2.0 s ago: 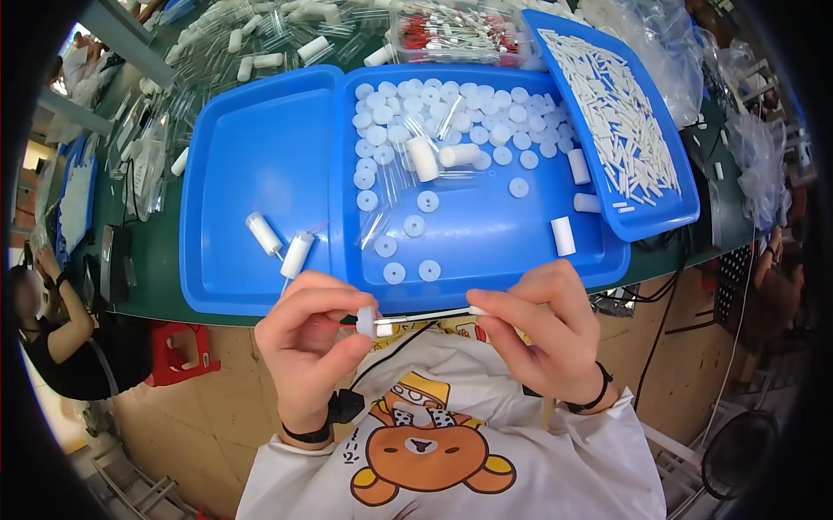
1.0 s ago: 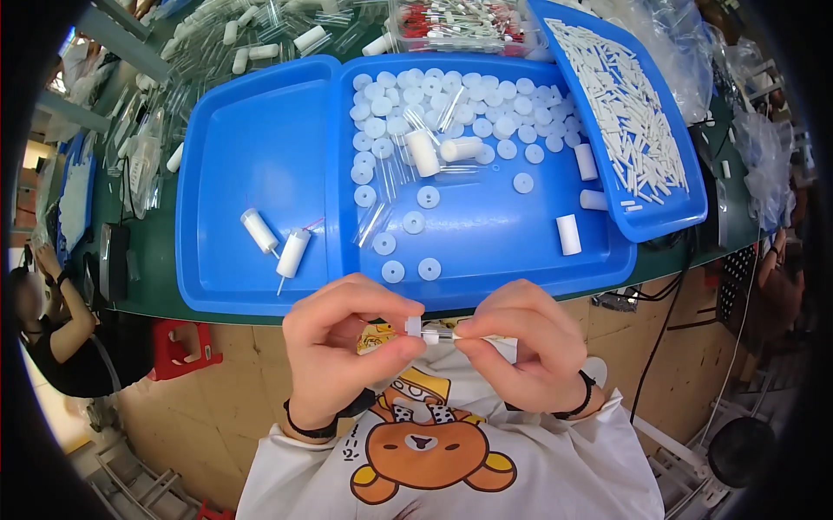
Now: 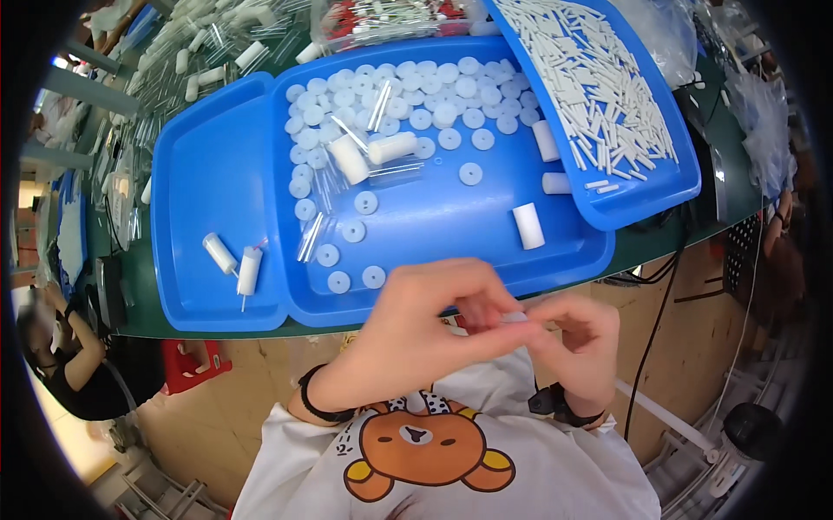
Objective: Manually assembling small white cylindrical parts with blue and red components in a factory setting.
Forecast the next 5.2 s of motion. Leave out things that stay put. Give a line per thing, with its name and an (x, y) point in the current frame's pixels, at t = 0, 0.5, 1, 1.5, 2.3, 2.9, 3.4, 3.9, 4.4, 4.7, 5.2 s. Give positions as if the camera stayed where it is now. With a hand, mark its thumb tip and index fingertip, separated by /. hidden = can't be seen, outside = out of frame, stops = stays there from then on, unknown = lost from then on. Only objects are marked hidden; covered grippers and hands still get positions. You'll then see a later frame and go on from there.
translucent round cap: (514, 317) (600, 301) (558, 303) (469, 333) (473, 278) (475, 268) (482, 263) (543, 232) (534, 234) (533, 237) (548, 295)
metal rod with red wires: (507, 340) (594, 329) (539, 333) (453, 354) (464, 312) (467, 292) (476, 283) (486, 274) (479, 280) (477, 283) (464, 291)
white foam cylinder: (528, 225) (530, 227) (461, 276) (446, 295) (460, 300) (461, 292) (464, 280) (514, 251) (506, 254) (506, 257) (507, 294)
white foam cylinder: (392, 147) (392, 147) (392, 147) (392, 147) (392, 147) (392, 147) (392, 147) (392, 147) (404, 123) (420, 124) (414, 128)
left hand: (514, 330)/(510, 304) (533, 237)/(521, 209) (478, 292)/(475, 243) (449, 321)/(449, 267) (456, 315)/(466, 262) (462, 297)/(455, 258) (461, 292)/(449, 270) (409, 223)/(398, 203) (415, 217)/(418, 177) (427, 219)/(421, 175) (421, 253)/(414, 220)
right hand: (521, 334)/(521, 312) (602, 322)/(583, 265) (563, 319)/(554, 285) (457, 346)/(471, 314) (471, 294)/(485, 266) (487, 282)/(481, 253) (474, 297)/(479, 247) (512, 259)/(517, 223) (502, 264)/(505, 231) (501, 268)/(505, 234) (490, 322)/(516, 269)

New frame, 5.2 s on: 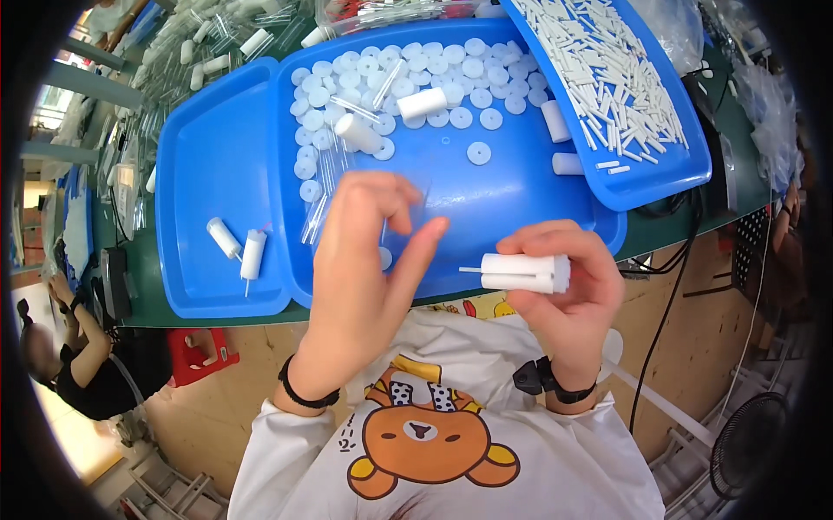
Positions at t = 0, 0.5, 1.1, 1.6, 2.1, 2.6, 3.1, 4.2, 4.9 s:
translucent round cap: (561, 274) (545, 303) (509, 298) (483, 274) (447, 260) (436, 269) hidden (428, 314) (432, 315)
white foam cylinder: (518, 273) (499, 297) (473, 299) (457, 287) (441, 289) (435, 292) (417, 339) (426, 323) (431, 321)
clear tube: (419, 205) (449, 295) (438, 306) (431, 309) (434, 316) (433, 319) hidden hidden hidden
left hand: (429, 232)/(421, 196) (467, 318)/(469, 261) (464, 321)/(437, 286) (431, 302)/(450, 292) (411, 277)/(472, 297) (423, 286)/(475, 276) (414, 318)/(459, 316) (433, 321)/(448, 332) (433, 311)/(447, 337)
right hand: (501, 303)/(527, 247) (474, 320)/(497, 275) (455, 330)/(465, 276) (474, 318)/(486, 252) (469, 281)/(463, 249) (464, 296)/(458, 273) (462, 337)/(441, 321) (397, 339)/(397, 318) (405, 342)/(407, 306)

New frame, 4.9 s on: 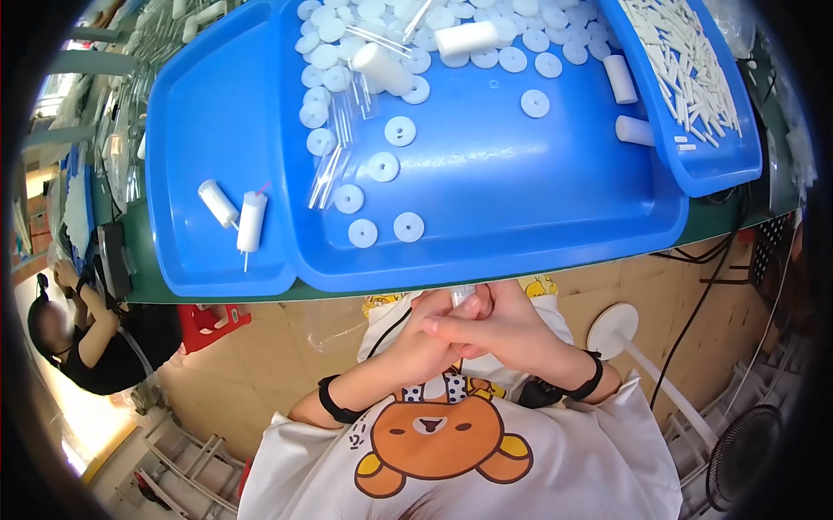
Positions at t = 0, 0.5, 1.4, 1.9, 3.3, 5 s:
translucent round cap: (462, 292) (435, 297) (419, 301) (429, 299) (434, 303) (421, 329)
white foam cylinder: (461, 300) (442, 313) (426, 319) (433, 314) (437, 312) (419, 358)
left hand: (464, 289)/(477, 318) (441, 313)/(464, 326) (420, 313)/(450, 323) (415, 317)/(450, 320) (445, 313)/(457, 303) (406, 323)/(467, 340)
right hand: (431, 325)/(433, 280) (428, 344)/(428, 294) (415, 345)/(418, 297) (409, 342)/(410, 296) (428, 331)/(423, 307) (413, 380)/(445, 322)

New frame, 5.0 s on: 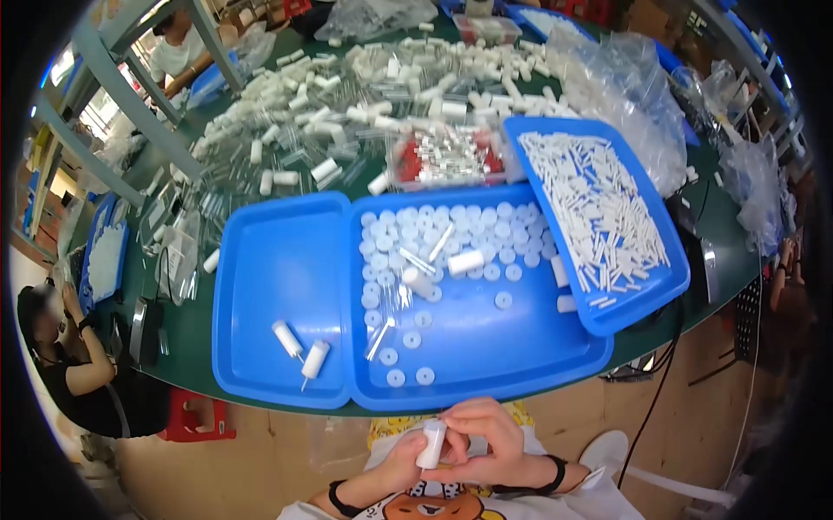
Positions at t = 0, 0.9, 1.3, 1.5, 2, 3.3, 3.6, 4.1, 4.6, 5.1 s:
translucent round cap: (435, 426) (433, 409) (427, 414) (418, 417) (263, 380) (271, 308) stops
white foam cylinder: (431, 447) (433, 429) (427, 432) (416, 435) (276, 397) (266, 322) stops
left hand: (422, 429)/(460, 447) (419, 418)/(447, 411) (420, 429)/(447, 415) (408, 428)/(438, 416) (251, 395)/(308, 385) unknown
right hand: (423, 468)/(449, 422) (422, 451)/(444, 409) (415, 454)/(436, 407) (407, 454)/(418, 409) (411, 388)/(413, 367) (414, 375)/(414, 370) (413, 366)/(412, 354) (485, 344)/(487, 332) (488, 144)/(494, 144) (506, 146)/(508, 140)

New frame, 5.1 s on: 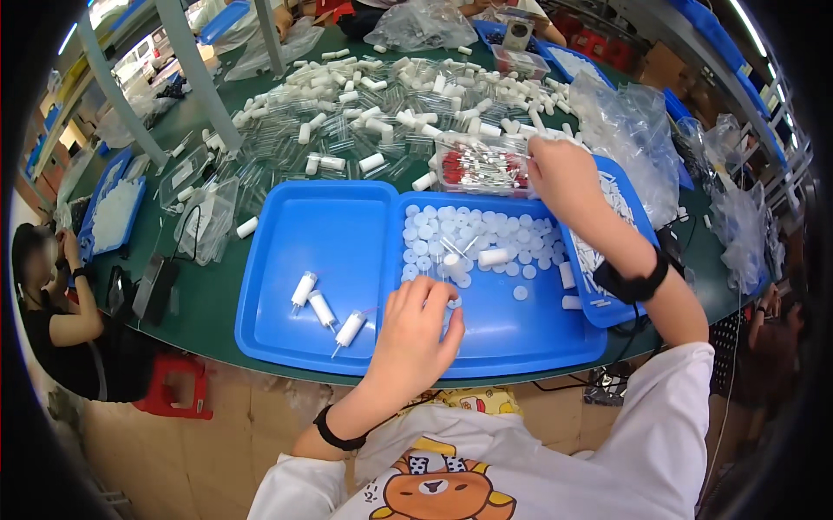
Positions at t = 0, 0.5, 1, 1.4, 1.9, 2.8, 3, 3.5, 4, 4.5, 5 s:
white foam cylinder: (493, 257) (493, 257) (496, 257) (494, 283) (497, 320) (492, 318) (497, 316) (499, 319) (508, 324) (502, 314) (517, 338)
metal rod with red wires: hidden (571, 311) (566, 330) (547, 337) (525, 334) (529, 329) (522, 323) (520, 333) (518, 344) (507, 338) (509, 334)
left hand: (455, 316)/(454, 300) (496, 317)/(500, 299) (509, 304)/(506, 284) (491, 297)/(490, 280) (508, 326)/(497, 311) (495, 322)/(493, 299) (500, 324)/(499, 301) (498, 325)/(500, 302) (513, 334)/(508, 312) (506, 322)/(500, 301) (517, 339)/(516, 319)
right hand: (536, 167)/(538, 163) (572, 320)/(579, 306) (570, 336)/(576, 323) (552, 339)/(546, 327) (532, 344)/(521, 334) (521, 331)/(507, 315) (526, 330)/(512, 311) (523, 329)/(512, 309) (524, 337)/(520, 326) (514, 322)/(510, 314) (520, 322)/(519, 315)

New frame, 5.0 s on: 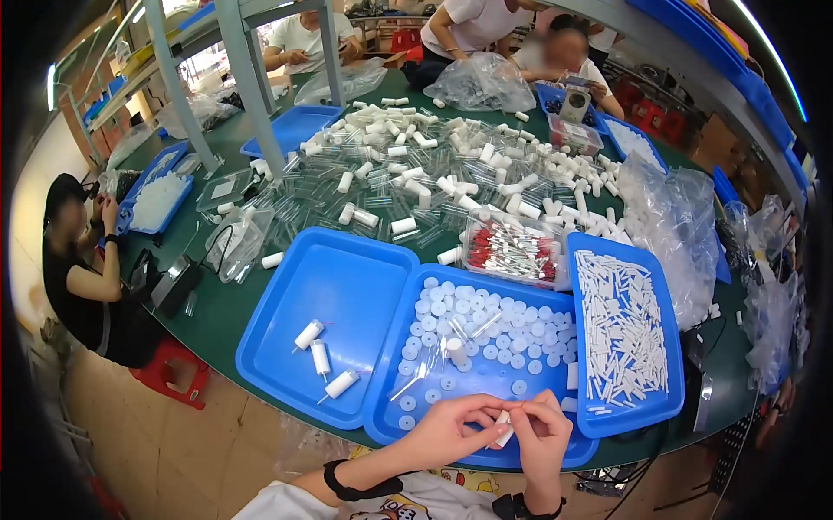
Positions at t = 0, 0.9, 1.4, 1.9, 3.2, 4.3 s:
white foam cylinder: (501, 430) (496, 422) (502, 423) (475, 414) (455, 405) (461, 414)
metal rod with red wires: (494, 424) (500, 417) (506, 417) (527, 409) (483, 406) (487, 406)
left hand: (501, 430)/(507, 410) (495, 424)/(492, 406) (500, 422)/(499, 409) (473, 417)/(488, 406) (482, 399)/(479, 396) (491, 418)/(496, 395)
right hand: (511, 414)/(511, 407) (509, 413)/(506, 404) (522, 405)/(517, 400) (552, 400)/(545, 398) (518, 394)/(527, 377) (523, 397)/(526, 387)

